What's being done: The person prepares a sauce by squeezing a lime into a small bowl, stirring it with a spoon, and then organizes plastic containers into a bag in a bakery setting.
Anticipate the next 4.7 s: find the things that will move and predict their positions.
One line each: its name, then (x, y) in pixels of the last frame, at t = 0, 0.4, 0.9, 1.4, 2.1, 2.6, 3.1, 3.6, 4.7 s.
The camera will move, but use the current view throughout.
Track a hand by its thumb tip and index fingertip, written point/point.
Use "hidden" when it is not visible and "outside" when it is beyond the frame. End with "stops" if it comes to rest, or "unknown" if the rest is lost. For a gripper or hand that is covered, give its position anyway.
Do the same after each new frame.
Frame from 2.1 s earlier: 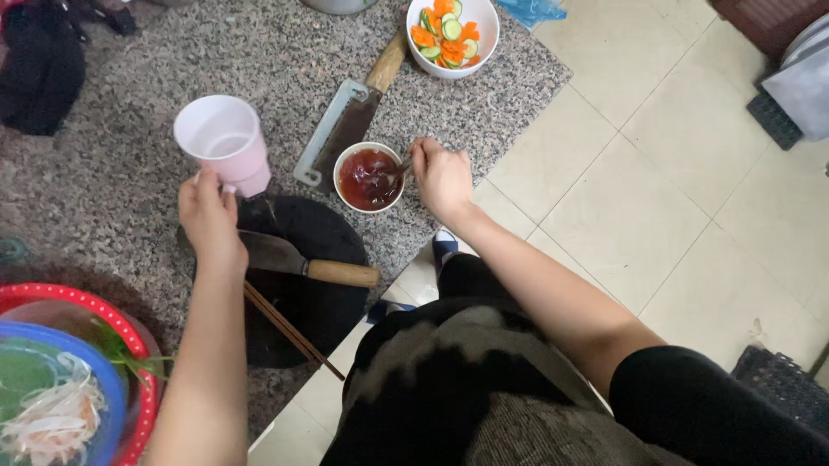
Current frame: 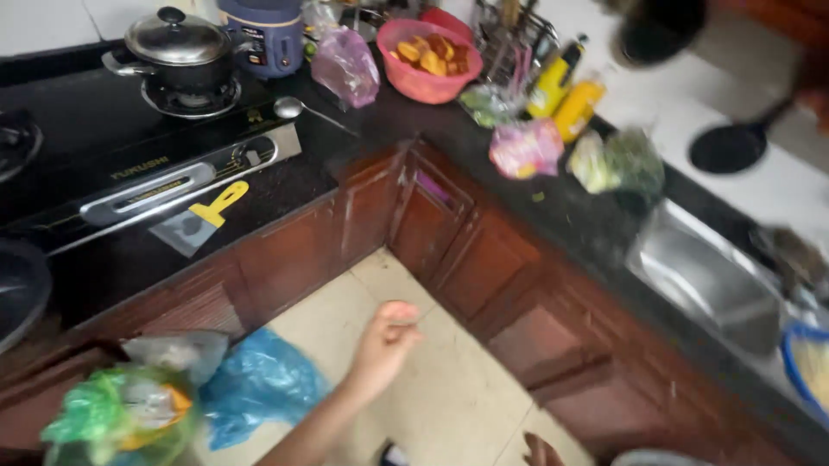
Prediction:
purple plastic bag: (346, 67) (346, 67) (346, 67) (365, 68) (364, 62) (364, 62) hidden hidden hidden
green lime: hidden hidden hidden (310, 45) (314, 56) (319, 69) (388, 325) outside hidden
left hand: (409, 331)/(407, 311) (308, 222)/(303, 213) (306, 113)/(299, 108) (328, 90)/(322, 88) (330, 110)/(321, 111) (331, 113)/(322, 120) (378, 330)/(365, 328) outside unknown

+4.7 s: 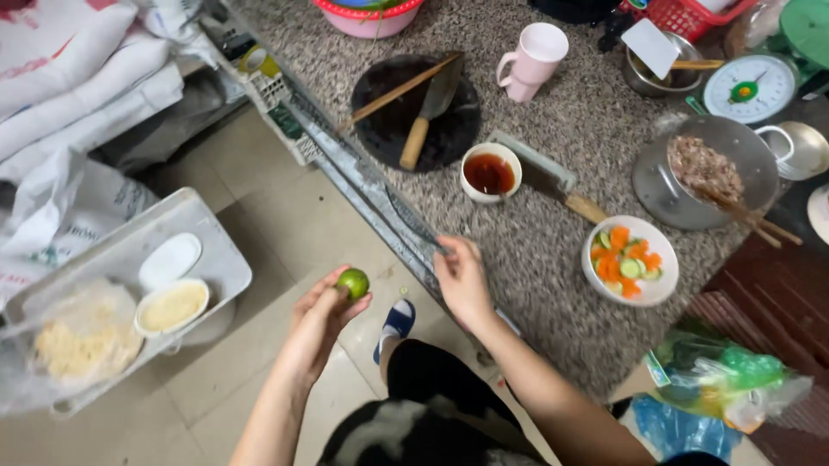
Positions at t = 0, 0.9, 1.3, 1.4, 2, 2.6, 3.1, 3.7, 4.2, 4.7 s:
metal spoon: hidden (496, 187) (496, 187) (496, 187) (496, 187) (496, 187) (496, 187) (496, 187) (496, 187) (503, 160)
green lime: (352, 283) (388, 106) (408, 127) (411, 126) (410, 119) (414, 122) (400, 117) (414, 110) (445, 108) (460, 109)
wooden-handled knife with curved dark blade: (431, 109) (455, 84) (418, 137) (412, 140) (409, 157) (404, 167) (415, 227) (537, 253) (542, 199) (541, 212)
left hand: (337, 292)/(349, 275) (390, 120)/(392, 107) (407, 136)/(408, 128) (411, 136)/(411, 128) (415, 128)/(413, 123) (414, 130)/(413, 124) (400, 140)/(409, 116) (403, 123)/(423, 119) (435, 103)/(452, 116) (452, 105)/(467, 121)
right hand: (434, 260)/(439, 244) (421, 156)/(447, 127) (391, 186)/(422, 170) (388, 184)/(413, 171) (384, 194)/(407, 183) (382, 184)/(403, 174) (365, 247)/(393, 237) (482, 274)/(508, 263) (508, 226)/(529, 204) (503, 186)/(505, 182)

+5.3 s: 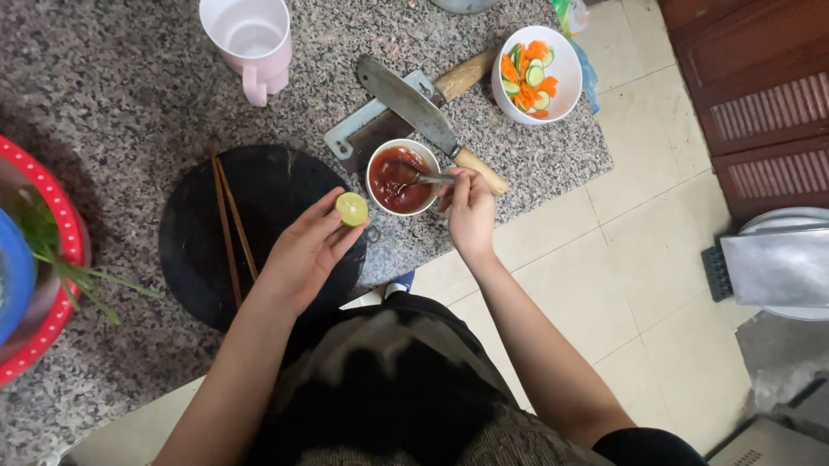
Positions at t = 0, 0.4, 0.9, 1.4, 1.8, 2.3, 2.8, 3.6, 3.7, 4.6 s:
metal spoon: (425, 177) (432, 170) (429, 191) (428, 200) stops
green lime: (351, 208) (351, 208) (367, 202) (406, 189) (404, 193) (405, 193) (411, 190) (403, 188) (401, 184) (406, 181)
left hand: (334, 213)/(345, 192) (337, 211)/(345, 192) (359, 210)/(363, 182) (400, 198)/(409, 174) (396, 201)/(403, 183) (399, 199)/(399, 189) (411, 201)/(398, 188) (405, 199)/(410, 177) (402, 196)/(415, 175) (407, 192)/(388, 181)
right hand: (462, 174)/(448, 176) (472, 195)/(459, 188) (486, 202)/(470, 198) (464, 204)/(451, 199) (463, 206)/(448, 203) stops

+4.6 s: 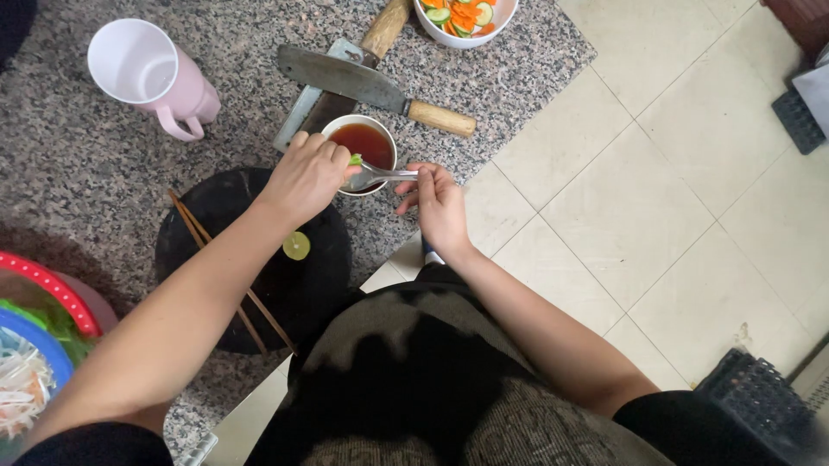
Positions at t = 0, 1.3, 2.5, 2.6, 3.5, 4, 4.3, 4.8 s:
metal spoon: (385, 175) (368, 177) (348, 185) (348, 184) (365, 176) (368, 187) (406, 193) (639, 25)
green lime: (354, 160) (302, 165) (315, 190) (315, 190) (316, 185) (320, 196) (292, 199) (458, 150)
left hand: (358, 171)/(336, 167) (308, 164)/(311, 174) (322, 200)/(322, 202) (323, 199)/(322, 201) (322, 196)/(321, 201) (325, 205)/(326, 208) (302, 208)/(300, 210) (464, 162)/(447, 143)
right hand: (423, 169)/(410, 169) (417, 180)/(404, 179) (391, 216)/(383, 205) (391, 216)/(382, 206) (423, 181)/(406, 178) (426, 186)/(411, 182) (469, 190)/(450, 190) (688, 64)/(669, 53)

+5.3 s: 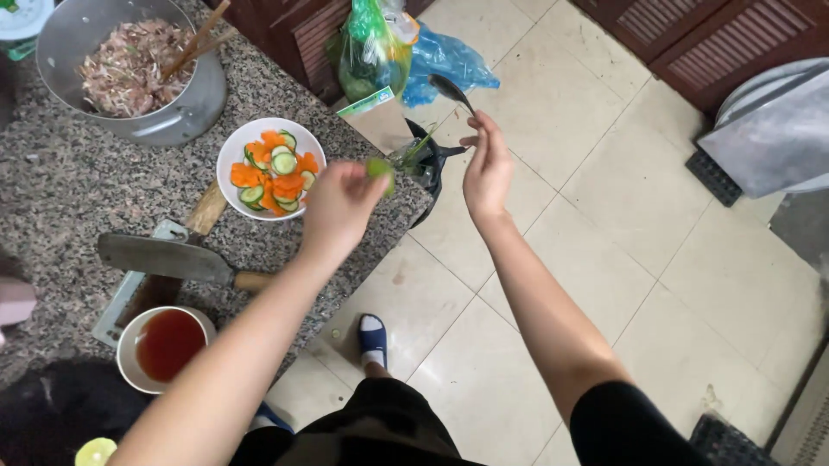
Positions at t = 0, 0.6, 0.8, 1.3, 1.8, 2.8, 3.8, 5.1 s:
metal spoon: (457, 96) (299, 256) (193, 319) (160, 330) (178, 338) (140, 343) (202, 356) (200, 360)
lime half: (96, 453) (96, 453) (96, 453) (82, 451) (82, 425) (79, 394) (154, 367) (168, 357)
left hand: (385, 181)/(367, 178) (156, 392)/(131, 381) outside (96, 465)/(58, 452) (81, 451)/(78, 414) (45, 415)/(76, 378) (148, 380)/(143, 357) (169, 368)/(149, 368)
right hand: (481, 131)/(477, 113) (379, 244)/(360, 239) (260, 300)/(246, 295) (194, 328)/(188, 320) (219, 324)/(213, 322) (192, 356)/(182, 346) (234, 347)/(228, 342) (229, 352)/(222, 350)

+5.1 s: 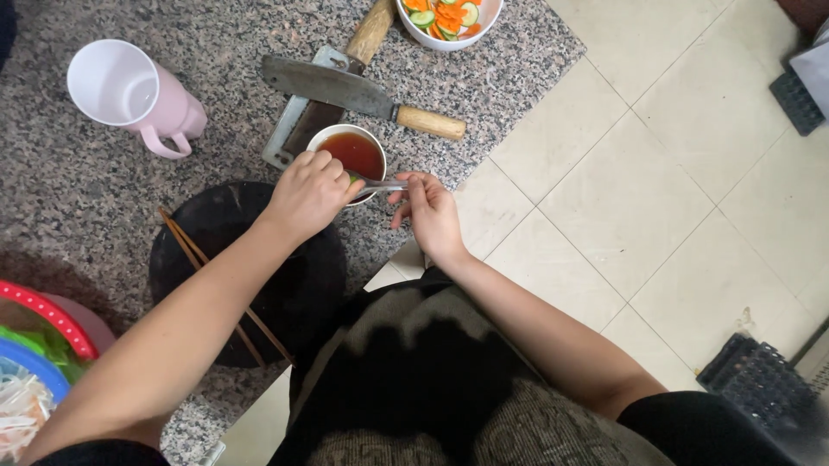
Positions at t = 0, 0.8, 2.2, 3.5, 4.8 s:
metal spoon: (382, 185) (363, 185) (376, 186) (357, 184) (345, 188)
lime half: (354, 179) (326, 173) hidden (316, 212) (320, 215)
left hand: (358, 187)/(339, 186) (324, 183)/(330, 162) (353, 174)/(329, 187) (316, 207)/(324, 222) (320, 208)/(327, 224)
right hand: (414, 178)/(399, 179) (412, 179)/(397, 179) (414, 179)/(396, 180) (405, 192)/(393, 184) (390, 213)/(379, 201)

